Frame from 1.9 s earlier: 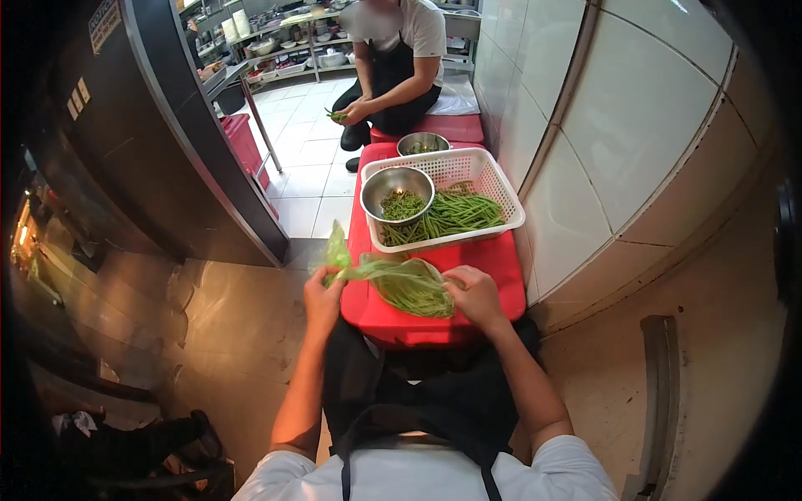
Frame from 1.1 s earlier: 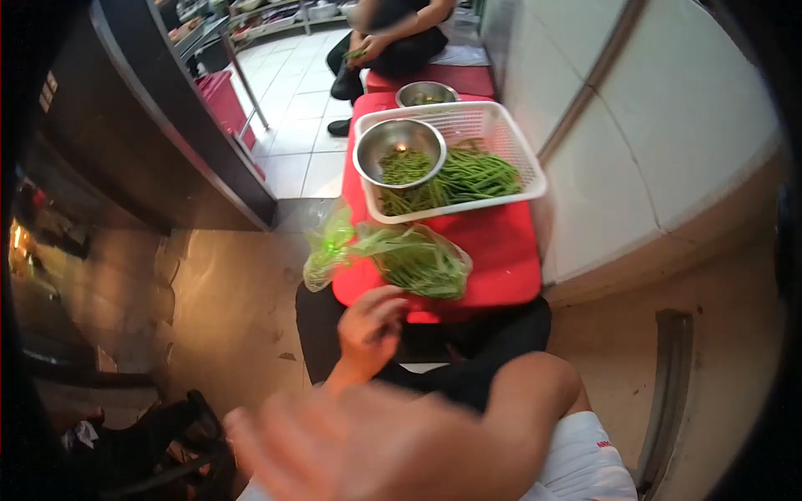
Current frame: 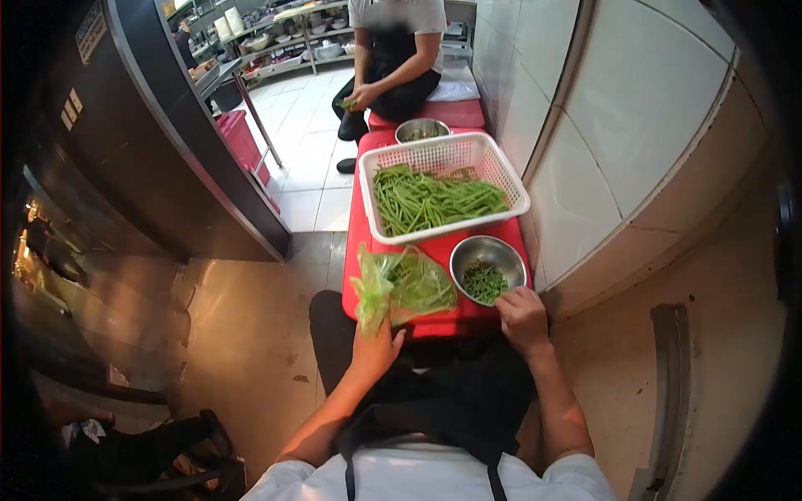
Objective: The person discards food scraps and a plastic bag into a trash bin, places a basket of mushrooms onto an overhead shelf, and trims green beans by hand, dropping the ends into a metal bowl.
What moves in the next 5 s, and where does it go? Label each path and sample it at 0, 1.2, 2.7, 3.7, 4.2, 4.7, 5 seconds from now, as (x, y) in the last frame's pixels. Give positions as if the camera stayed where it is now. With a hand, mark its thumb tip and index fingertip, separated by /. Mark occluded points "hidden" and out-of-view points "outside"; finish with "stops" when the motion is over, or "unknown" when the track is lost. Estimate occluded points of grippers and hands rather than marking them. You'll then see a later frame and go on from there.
green plastic bag of beans: (405, 287) (390, 280) (390, 273) (385, 267) (390, 269) stops
left hand: (402, 330)/(388, 293) (387, 301)/(382, 297) (394, 293)/(380, 260) (394, 285)/(390, 270) (398, 281)/(395, 273) (402, 276)/(400, 270) (396, 264)/(393, 258)
right hand: (506, 305)/(503, 304) (427, 312)/(431, 307) (406, 283)/(411, 274) (402, 281)/(405, 270) (405, 278)/(410, 267) (407, 280)/(417, 272) (411, 279)/(420, 272)

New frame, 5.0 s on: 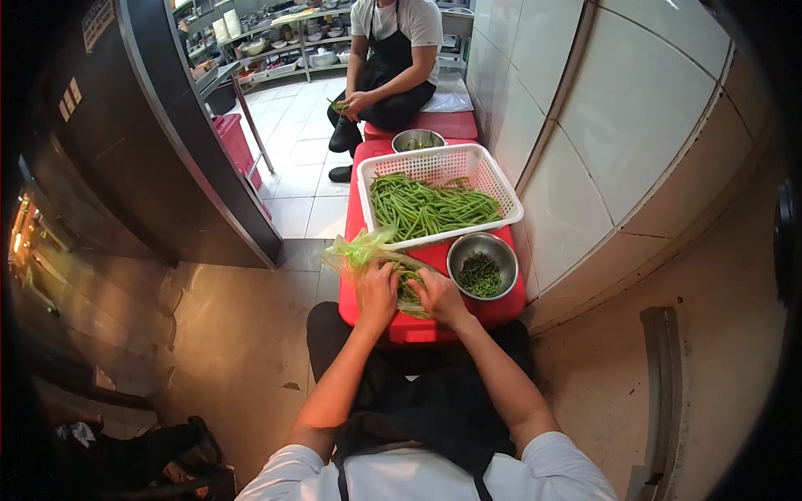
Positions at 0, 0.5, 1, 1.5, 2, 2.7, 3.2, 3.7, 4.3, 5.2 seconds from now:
handful of green beans: hidden (425, 248) (424, 264) (429, 258) (416, 302) (381, 365) (386, 385) (398, 388) (390, 372) (425, 365)
left hand: (397, 269)/(393, 263) (376, 241)/(388, 244) (413, 246)/(416, 252) (424, 247)/(431, 243) (429, 307)/(426, 286) (390, 372)/(398, 373) (395, 379)/(403, 374) (410, 382)/(416, 386) (403, 377)/(411, 370) (440, 360)/(442, 359)
right hand: (411, 283)/(419, 276) (415, 243)/(413, 248) (426, 223)/(413, 230) (423, 223)/(414, 229) (410, 279)/(404, 284) (378, 310)/(365, 321) (384, 349)/(366, 354) (388, 354)/(375, 361) (377, 349)/(367, 354) (424, 326)/(411, 325)

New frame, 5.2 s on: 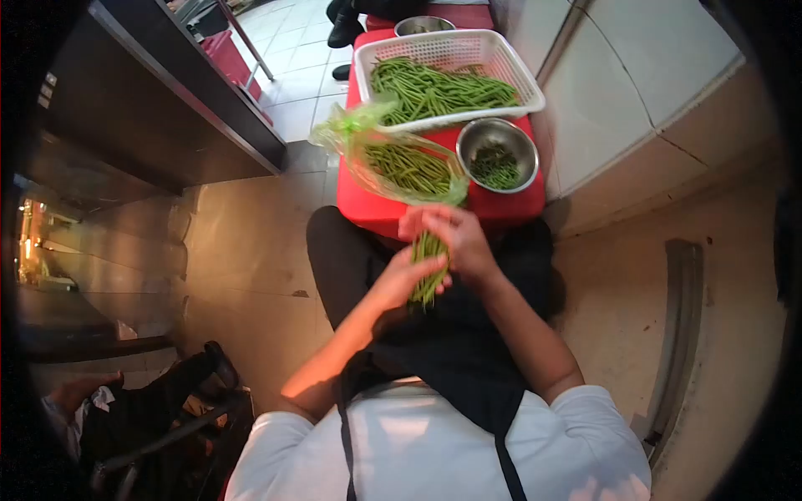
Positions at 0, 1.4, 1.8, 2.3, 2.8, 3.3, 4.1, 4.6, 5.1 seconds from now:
handful of green beans: (427, 266) (478, 165) (476, 163) (473, 163) (476, 164) (473, 160) (462, 160) stops
left hand: (445, 260)/(447, 258) (493, 159)/(494, 156) (495, 155)/(496, 154) (492, 154)/(492, 153) (498, 160)/(499, 156) (497, 155)/(495, 150) (486, 153)/(484, 148) (493, 162)/(491, 153) (492, 157)/(490, 152)
right hand: (427, 217)/(412, 217) (512, 141)/(510, 143) (508, 149)/(501, 148) (520, 139)/(511, 140) (506, 147)/(503, 145) (509, 147)/(508, 145) (504, 139)/(504, 133) (494, 143)/(497, 143) (490, 143)/(490, 139)

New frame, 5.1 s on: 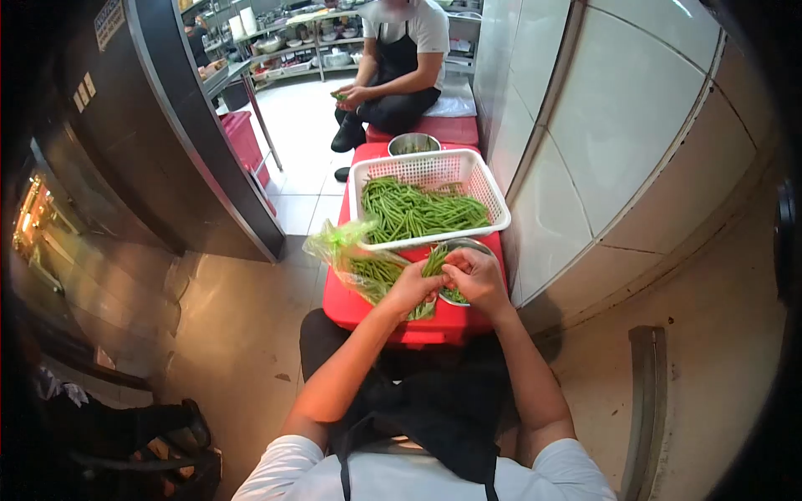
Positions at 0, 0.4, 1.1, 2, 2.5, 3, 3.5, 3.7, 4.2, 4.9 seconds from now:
right hand: (447, 267)/(448, 263) (455, 264)/(453, 259) (460, 271)/(461, 269) (456, 247)/(453, 247) (453, 259)/(450, 260) (461, 255)/(454, 259) (456, 250)/(459, 245) (441, 257)/(441, 253) (450, 264)/(452, 263) (464, 254)/(464, 251)

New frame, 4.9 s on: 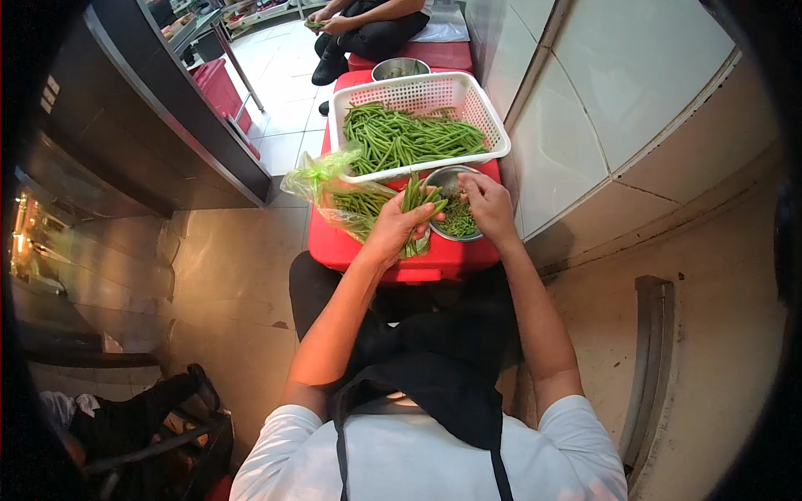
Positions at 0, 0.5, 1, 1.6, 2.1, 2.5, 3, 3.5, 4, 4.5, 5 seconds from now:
handful of green beans: (415, 212) (419, 218) (426, 218) (443, 220) (444, 219) (443, 218) (434, 215) (423, 214) stops
left hand: (433, 205)/(434, 192) (442, 211)/(441, 201) (430, 194)/(440, 197) (455, 203)/(466, 204) (449, 206)/(458, 205) (450, 206)/(448, 209) (450, 201)/(458, 203) (432, 198)/(446, 196) stops
right hand: (460, 184)/(460, 180) (432, 196)/(428, 196) (446, 186)/(442, 189) (447, 184)/(456, 197) (450, 181)/(457, 195) (449, 184)/(461, 195) (458, 159)/(453, 180) (445, 203)/(436, 203) (446, 209)/(439, 206) (445, 211)/(442, 210) (458, 205)/(451, 207)

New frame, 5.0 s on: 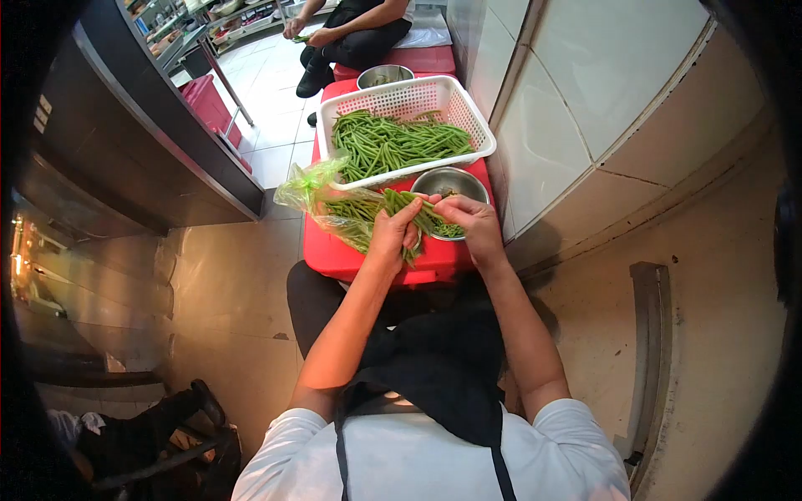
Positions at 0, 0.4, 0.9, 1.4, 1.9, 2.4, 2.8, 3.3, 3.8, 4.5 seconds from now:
left hand: (417, 198)/(428, 198) (410, 194)/(422, 189) (420, 195)/(433, 190) (417, 192)/(428, 190) (406, 191)/(414, 189) (389, 192)/(401, 190) (392, 192)/(407, 186) (387, 191)/(401, 186) (394, 190)/(407, 185) (402, 199)/(416, 194)
right hand: (446, 205)/(439, 207) (448, 201)/(450, 188) (436, 205)/(433, 200) (443, 202)/(444, 200) (443, 194)/(440, 202) (444, 198)/(438, 201) (432, 215)/(428, 212) (432, 224)/(424, 226) (436, 220)/(434, 213) (429, 222)/(424, 226)

